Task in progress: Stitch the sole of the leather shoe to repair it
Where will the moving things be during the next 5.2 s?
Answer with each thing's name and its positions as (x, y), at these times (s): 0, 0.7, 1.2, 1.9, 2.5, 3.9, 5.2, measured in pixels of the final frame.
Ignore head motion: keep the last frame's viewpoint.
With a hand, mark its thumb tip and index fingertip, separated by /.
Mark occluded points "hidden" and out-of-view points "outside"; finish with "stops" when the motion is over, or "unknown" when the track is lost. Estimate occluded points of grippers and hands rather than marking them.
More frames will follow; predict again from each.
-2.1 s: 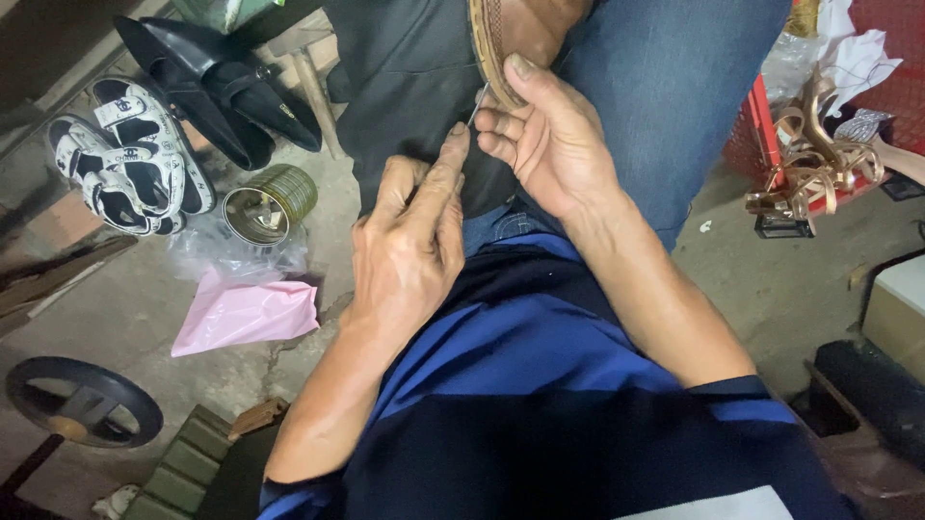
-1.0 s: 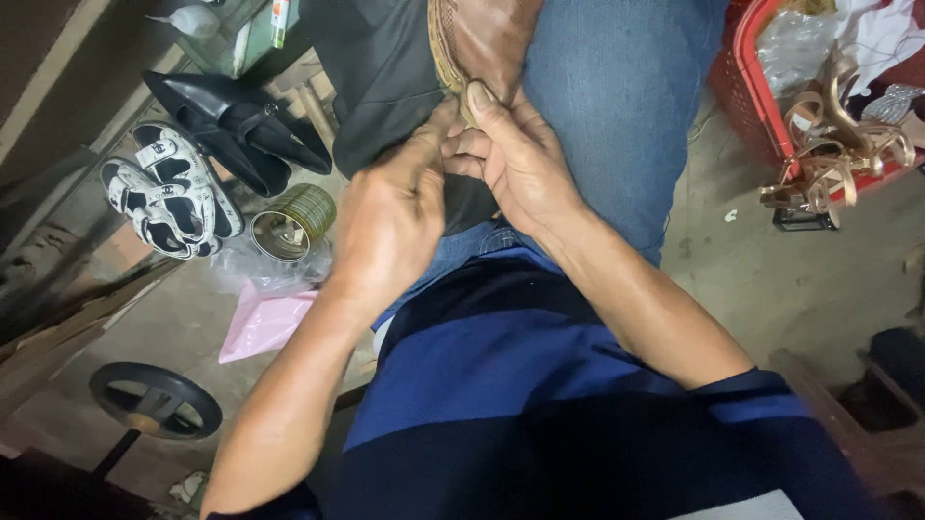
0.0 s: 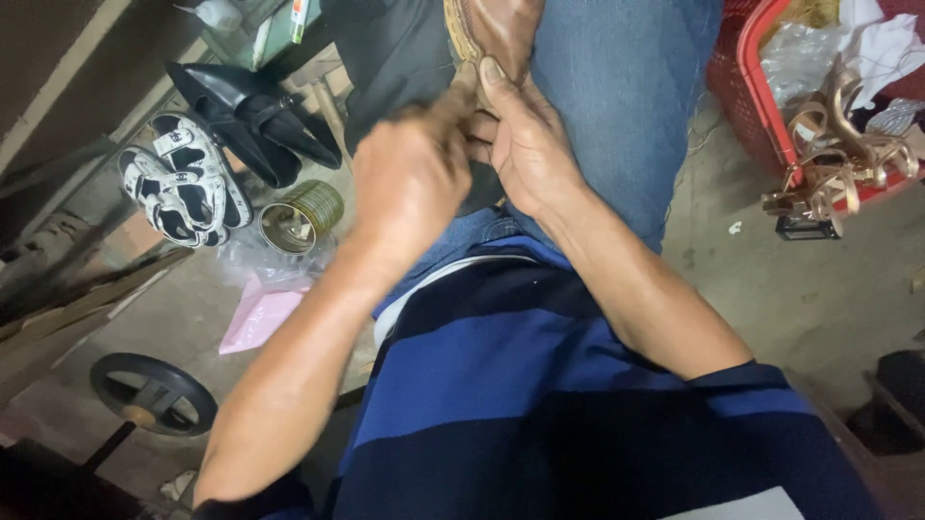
brown leather shoe: (496, 23) (435, 104) (441, 66) (432, 85) (432, 85) (432, 85) (441, 202)
wooden-handled stitching awl: (451, 110) (406, 205) (418, 164) (359, 202) (326, 235) (330, 230) (337, 245)
left hand: (448, 128)/(470, 70) (410, 221)/(425, 192) (422, 173)/(445, 131) (384, 207)/(401, 171) (340, 250)/(362, 216) (337, 244)/(364, 221) (322, 278)/(313, 295)
right hand: (486, 69)/(472, 64) (465, 148)/(469, 152) (464, 119)/(476, 142) (485, 204)/(485, 196) (557, 159)/(541, 123) (720, 253)/(696, 261) (477, 201)/(518, 205)

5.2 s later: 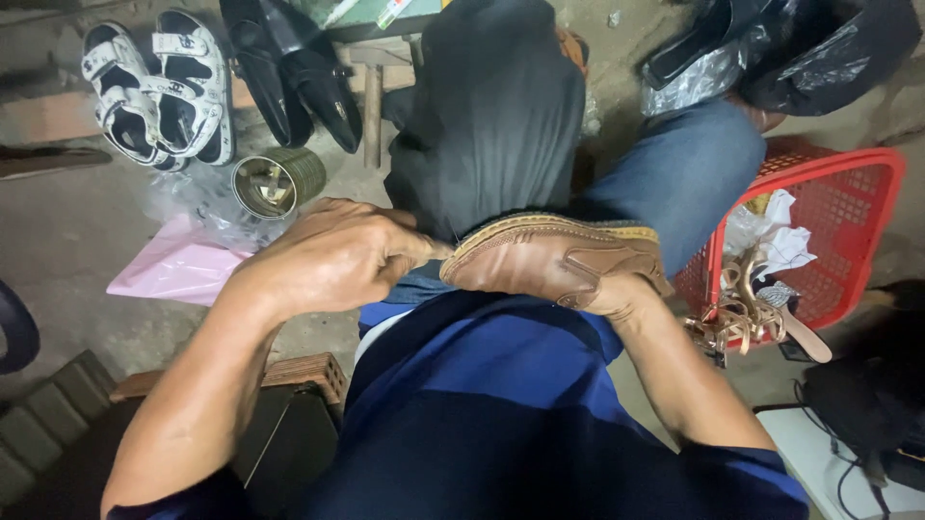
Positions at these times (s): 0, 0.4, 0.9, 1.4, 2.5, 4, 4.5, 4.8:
brown leather shoe: (556, 260) (567, 267) (558, 260) (549, 234) (568, 252) (575, 257) (568, 256) (552, 242)
wooden-handled stitching awl: (409, 250) (414, 250) (398, 255) (396, 245) (403, 247) (409, 270) (402, 260) (383, 242)
left hand: (376, 274)/(374, 291) (398, 265)/(420, 281) (439, 259)/(410, 273) (394, 264)/(380, 294) (401, 268)/(434, 260) (425, 273)/(452, 255) (435, 261)/(430, 266) (439, 255)/(400, 255)
right hand: (528, 254)/(561, 271) (528, 256)/(556, 271) (516, 249)/(539, 263) (512, 239)/(531, 250) (526, 243)/(537, 246) (524, 245)/(526, 234) (535, 269)/(534, 257) (530, 256)/(529, 241)

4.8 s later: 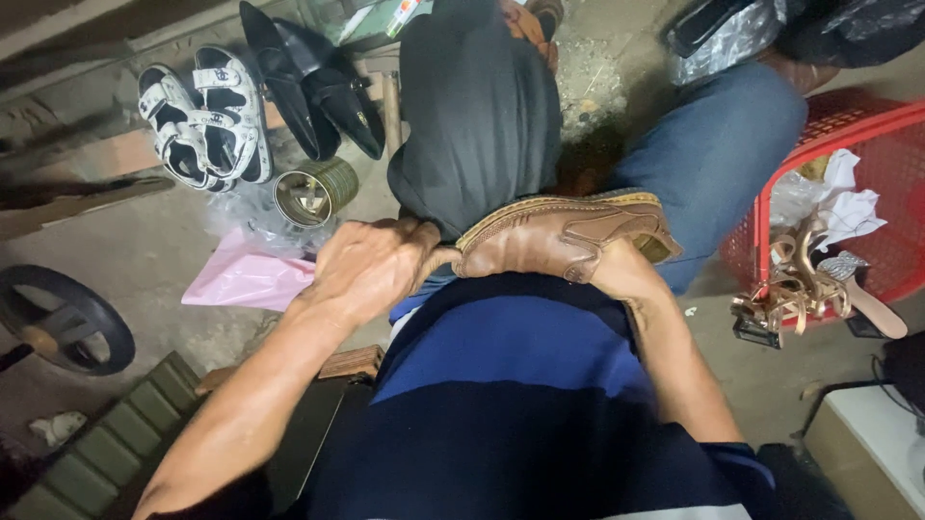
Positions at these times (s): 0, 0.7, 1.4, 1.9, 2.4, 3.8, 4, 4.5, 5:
wooden-handled stitching awl: (402, 250) (386, 252) (326, 207) (358, 243) (382, 245) (367, 270) (374, 295) (184, 303) (220, 266)
thin dark stitching thread: hidden hidden (431, 228) (433, 243) (442, 243) (424, 267) (425, 285) (384, 255) (429, 239)
left hand: (455, 258)/(419, 260) (464, 257)/(435, 262) (410, 255)/(335, 263) (412, 260)/(365, 246) (435, 268)/(392, 242) (409, 260)/(415, 265) (413, 304)/(416, 311) (219, 268)/(217, 316) (234, 206)/(232, 207)
right hand: (551, 248)/(549, 233) (562, 255)/(558, 233) (573, 252)/(570, 242) (617, 253)/(635, 291) (472, 269)/(466, 242) (441, 290)/(442, 242) (444, 284)/(445, 242) (459, 286)/(466, 234) (600, 282)/(597, 280)

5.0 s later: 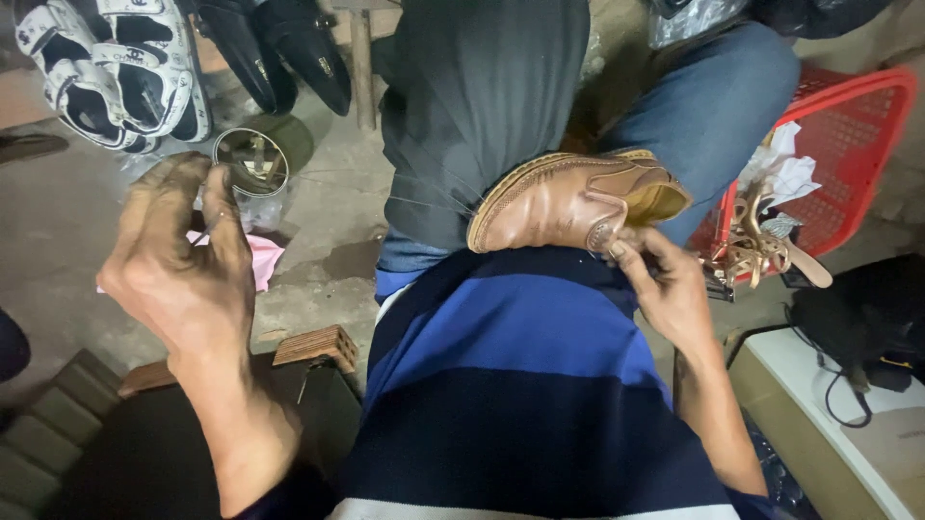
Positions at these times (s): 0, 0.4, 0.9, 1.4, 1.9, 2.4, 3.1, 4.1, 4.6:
brown leather shoe: (575, 201) (575, 201) (575, 201) (596, 189) (610, 197) (603, 189) (573, 194) stops
wooden-handled stitching awl: (195, 243) (232, 205) (398, 230) (415, 276) (434, 257) (152, 265) (97, 257) (389, 248) (426, 259)
thin dark stitching thread: (448, 205) (455, 211) (460, 207) (467, 245) (484, 238) (405, 250) (465, 211) (462, 213) hidden
left hand: (210, 164)/(206, 166) (231, 162)/(234, 164) (432, 224)/(421, 241) (459, 244)/(425, 283) (458, 217)/(479, 187) (193, 251)/(192, 265) (97, 222)/(110, 243) (428, 227)/(430, 222) (473, 243)/(469, 197)
right hand: (616, 248)/(609, 246) (646, 238)/(665, 251) (769, 208)/(793, 200) (462, 250)/(491, 202) (479, 270)/(537, 141) (479, 258)/(493, 175) (665, 221)/(663, 221) (780, 238)/(773, 267) (628, 212)/(642, 229)

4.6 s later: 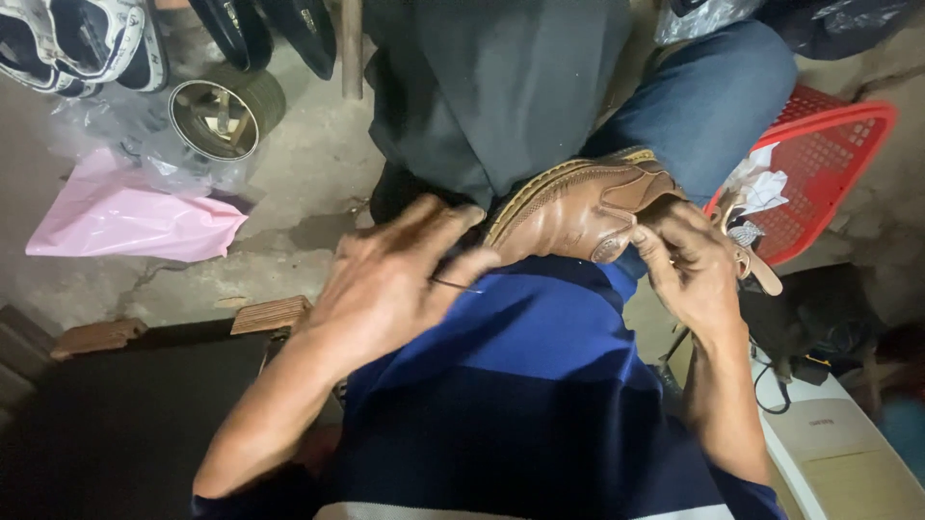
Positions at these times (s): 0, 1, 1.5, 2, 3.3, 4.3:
brown leather shoe: (581, 208) (581, 207) (643, 239) (758, 289) (618, 184) (585, 173)
wooden-handled stitching awl: (431, 279) (452, 255) (474, 334) (588, 403) (396, 184) (414, 245)
thin dark stitching thread: hidden hidden hidden (618, 298) (485, 182) (485, 182)
left hand: (484, 269)/(480, 213) (495, 243)/(452, 265) (556, 314)/(553, 262) (658, 373)/(709, 317) (413, 211)/(405, 155) (367, 271)/(439, 227)
right hand: (633, 233)/(642, 249) (642, 226)/(666, 257) (668, 248)/(645, 220) (757, 296)/(746, 240) (487, 268)/(559, 179) (474, 255)/(536, 198)

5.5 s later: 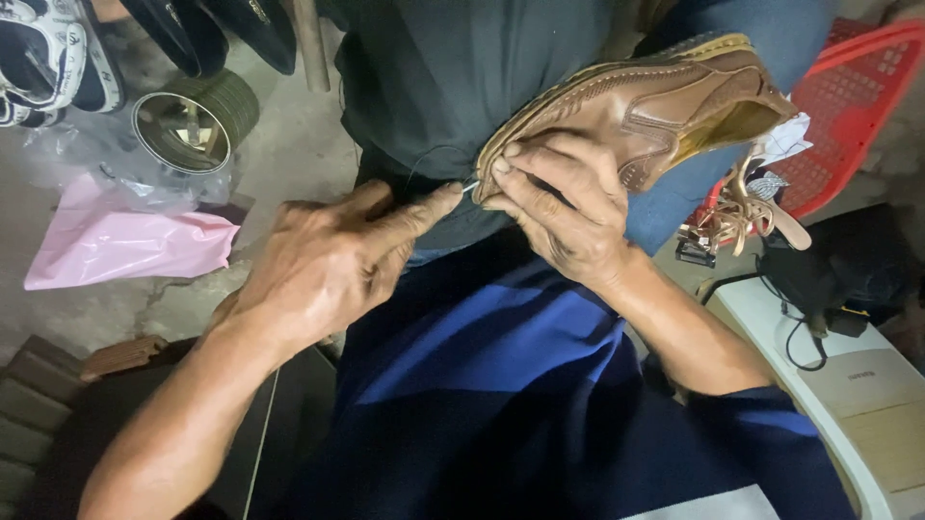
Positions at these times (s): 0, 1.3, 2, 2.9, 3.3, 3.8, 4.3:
brown leather shoe: (636, 118) (572, 193) stops
wooden-handled stitching awl: (422, 211) (397, 212) (396, 229) (398, 250) (392, 255) (394, 253) (396, 249)
thin dark stitching thread: (431, 153) (431, 153) (431, 153) (658, 200) (761, 299) (698, 251) (699, 279)
left hand: (406, 245)/(450, 193) (412, 219)/(434, 193) (419, 235)/(420, 214) (423, 259)/(419, 233) (414, 262)/(413, 234) (417, 258)/(413, 231) (417, 252)/(422, 229)
right hand: (481, 197)/(495, 170) (673, 217)/(679, 194) (709, 257)/(799, 216) (693, 245)/(704, 220) (800, 325)/(794, 324) (713, 273)/(702, 258) (723, 294)/(696, 287)

